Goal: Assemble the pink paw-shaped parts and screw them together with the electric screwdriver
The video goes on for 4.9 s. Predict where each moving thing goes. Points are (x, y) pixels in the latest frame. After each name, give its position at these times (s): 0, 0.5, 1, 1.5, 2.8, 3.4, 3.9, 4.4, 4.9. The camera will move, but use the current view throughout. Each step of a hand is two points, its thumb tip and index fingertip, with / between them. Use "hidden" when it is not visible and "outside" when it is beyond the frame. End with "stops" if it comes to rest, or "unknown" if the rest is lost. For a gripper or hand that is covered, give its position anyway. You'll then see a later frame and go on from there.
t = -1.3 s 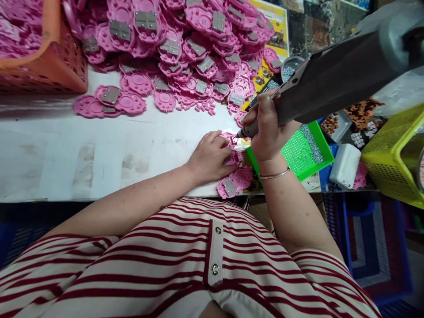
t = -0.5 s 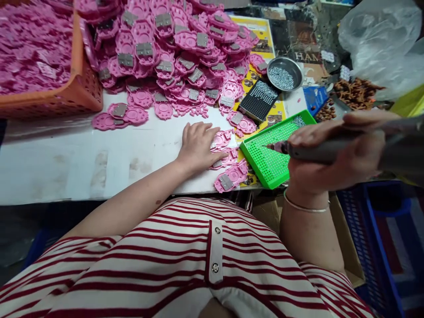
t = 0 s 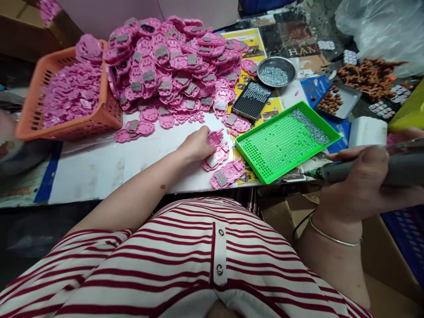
grey electric screwdriver: (381, 170) (340, 163) (340, 163) (340, 163) (340, 163) hidden hidden hidden hidden
pink paw-shaped part: (215, 138) (203, 156) (205, 148) (187, 154) hidden hidden hidden hidden hidden
pink paw-shaped part: (216, 157) (216, 157) (203, 167) (188, 166) hidden hidden hidden hidden hidden
pink paw-shaped part: (227, 174) (227, 174) (221, 167) (199, 163) hidden hidden hidden hidden hidden
left hand: (215, 149)/(210, 138) (213, 160)/(212, 157) (216, 158)/(210, 150) (196, 156)/(199, 153) (78, 207)/(44, 208) (82, 114)/(71, 104) (112, 84)/(101, 70) (125, 103)/(121, 95) (154, 161)/(143, 142)
right hand: (374, 149)/(392, 134) (274, 197)/(273, 185) (218, 170)/(222, 163) (191, 166)/(194, 157) (179, 162)/(186, 154) (195, 162)/(195, 156) (185, 131)/(187, 130) (155, 82)/(153, 78) (163, 164)/(160, 145)

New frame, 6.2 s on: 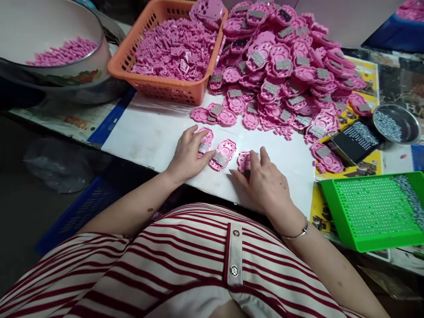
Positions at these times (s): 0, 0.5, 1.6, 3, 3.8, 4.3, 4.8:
pink paw-shaped shell with grey plate: (203, 141) (198, 135) (212, 140) stops
pink paw-shaped shell with grey plate: (244, 163) (233, 170) (244, 175) stops
left hand: (211, 151)/(207, 132) (217, 174)/(218, 151) (244, 186)/(246, 170) (227, 159)/(229, 152) (227, 161)/(227, 154) (229, 170)/(226, 156) (227, 173)/(229, 163)
right hand: (236, 171)/(252, 155) (227, 163)/(229, 151) (269, 135)/(265, 135) (219, 132)/(225, 130) (263, 125)/(262, 125) (263, 129)/(262, 130) (270, 138)/(266, 137)

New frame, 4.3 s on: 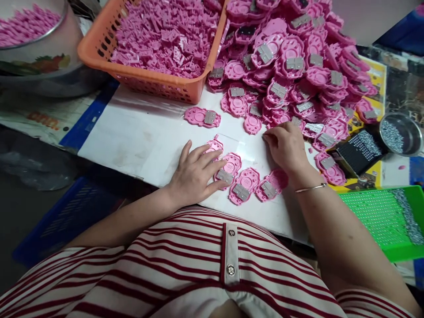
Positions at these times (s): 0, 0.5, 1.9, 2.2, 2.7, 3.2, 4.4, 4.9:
pink paw-shaped shell with grey plate: (244, 186) (244, 186) (244, 186) (244, 186) (235, 182) (235, 185) (237, 180) (237, 179)
left hand: (228, 182)/(225, 165) (226, 185)/(228, 172) (226, 187)/(227, 173) (236, 203)/(238, 181) (231, 199)/(236, 181) (233, 166)/(229, 165) (239, 198)/(239, 186) (238, 198)/(240, 185)
right hand: (266, 134)/(264, 133) (273, 144)/(268, 141) (230, 143)/(237, 139) (285, 145)/(279, 146) (260, 153)/(256, 151) (242, 167)/(236, 169) (240, 157)/(245, 162) (239, 154)/(244, 161)

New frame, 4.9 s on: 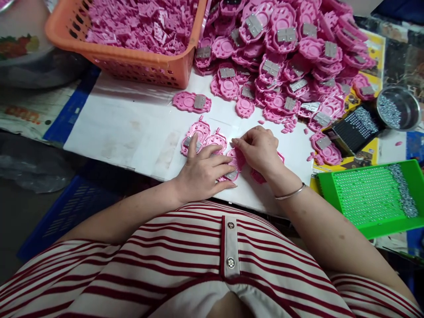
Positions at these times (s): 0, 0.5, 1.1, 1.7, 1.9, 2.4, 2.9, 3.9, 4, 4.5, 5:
pink paw-shaped shell with grey plate: (233, 163) (227, 157) stops
pink paw-shaped shell with grey plate: (264, 171) (264, 171) (264, 171) (264, 171) (264, 171) (264, 171) (264, 171) (253, 164) (250, 164) (244, 162) (243, 164)
left hand: (235, 182)/(236, 169) (234, 181)/(233, 169) (228, 177)/(227, 163) (228, 175)/(228, 163) (228, 175)/(229, 162) (228, 175)/(229, 162) (228, 175)/(228, 163) (248, 186)/(251, 175) (243, 182)/(246, 174) (236, 176)/(241, 170) (234, 178)/(243, 170)
right hand: (234, 138)/(240, 145) (262, 131)/(261, 135) (237, 128)/(233, 126) (243, 118)/(239, 117) (242, 121)/(236, 116) (228, 133)/(233, 139) (227, 137)/(233, 137) (264, 121)/(260, 123) (262, 129)/(259, 130) (244, 137)/(245, 143) (242, 139)/(246, 136)

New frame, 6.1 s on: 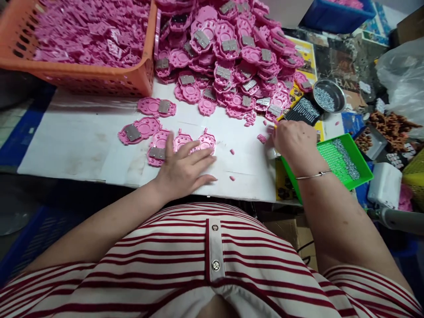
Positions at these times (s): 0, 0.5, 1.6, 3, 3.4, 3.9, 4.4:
pink paw-shaped shell with grey plate: (273, 141) (252, 164) (224, 170) (222, 168) (222, 170) (220, 159) (210, 150)
left hand: (216, 176)/(219, 162) (229, 149)/(233, 143) (225, 189)/(223, 172) (224, 186)/(224, 171) (224, 185)/(225, 173) (224, 176)/(221, 165) (219, 172)/(214, 159)
right hand: (273, 129)/(274, 132) (252, 178)/(244, 162) (232, 146)/(234, 150) (225, 147)/(230, 151) (223, 148)/(228, 149) (257, 138)/(259, 141) (229, 102)/(231, 99)

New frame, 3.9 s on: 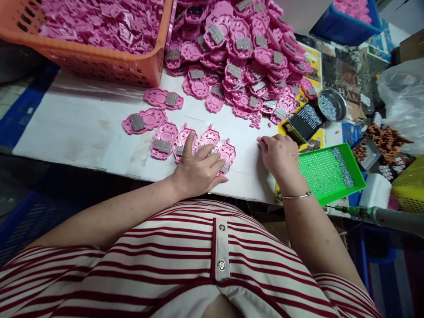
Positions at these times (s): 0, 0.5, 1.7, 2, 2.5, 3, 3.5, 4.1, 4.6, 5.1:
pink paw-shaped shell with grey plate: (225, 158) (217, 147) stops
pink paw-shaped shell with grey plate: (164, 99) (164, 99) (246, 148) (236, 164) (236, 163) (231, 168) (231, 168) (231, 166) (231, 167) (227, 156)
left hand: (226, 175)/(225, 164) (222, 170)/(219, 157) (220, 175)/(223, 161) (220, 176)/(219, 162) (237, 182)/(236, 170) (229, 188)/(233, 174) (228, 185)/(232, 174) (227, 184)/(233, 173) (229, 185)/(232, 173) (225, 173)/(228, 162)
right hand: (261, 140)/(262, 144) (238, 102)/(238, 100) (233, 157)/(244, 146) (233, 167)/(242, 154) (254, 121)/(253, 122) (249, 148)/(245, 146) (245, 142)/(244, 141) (226, 143)/(232, 149) (244, 132)/(248, 133) (279, 116)/(280, 112)

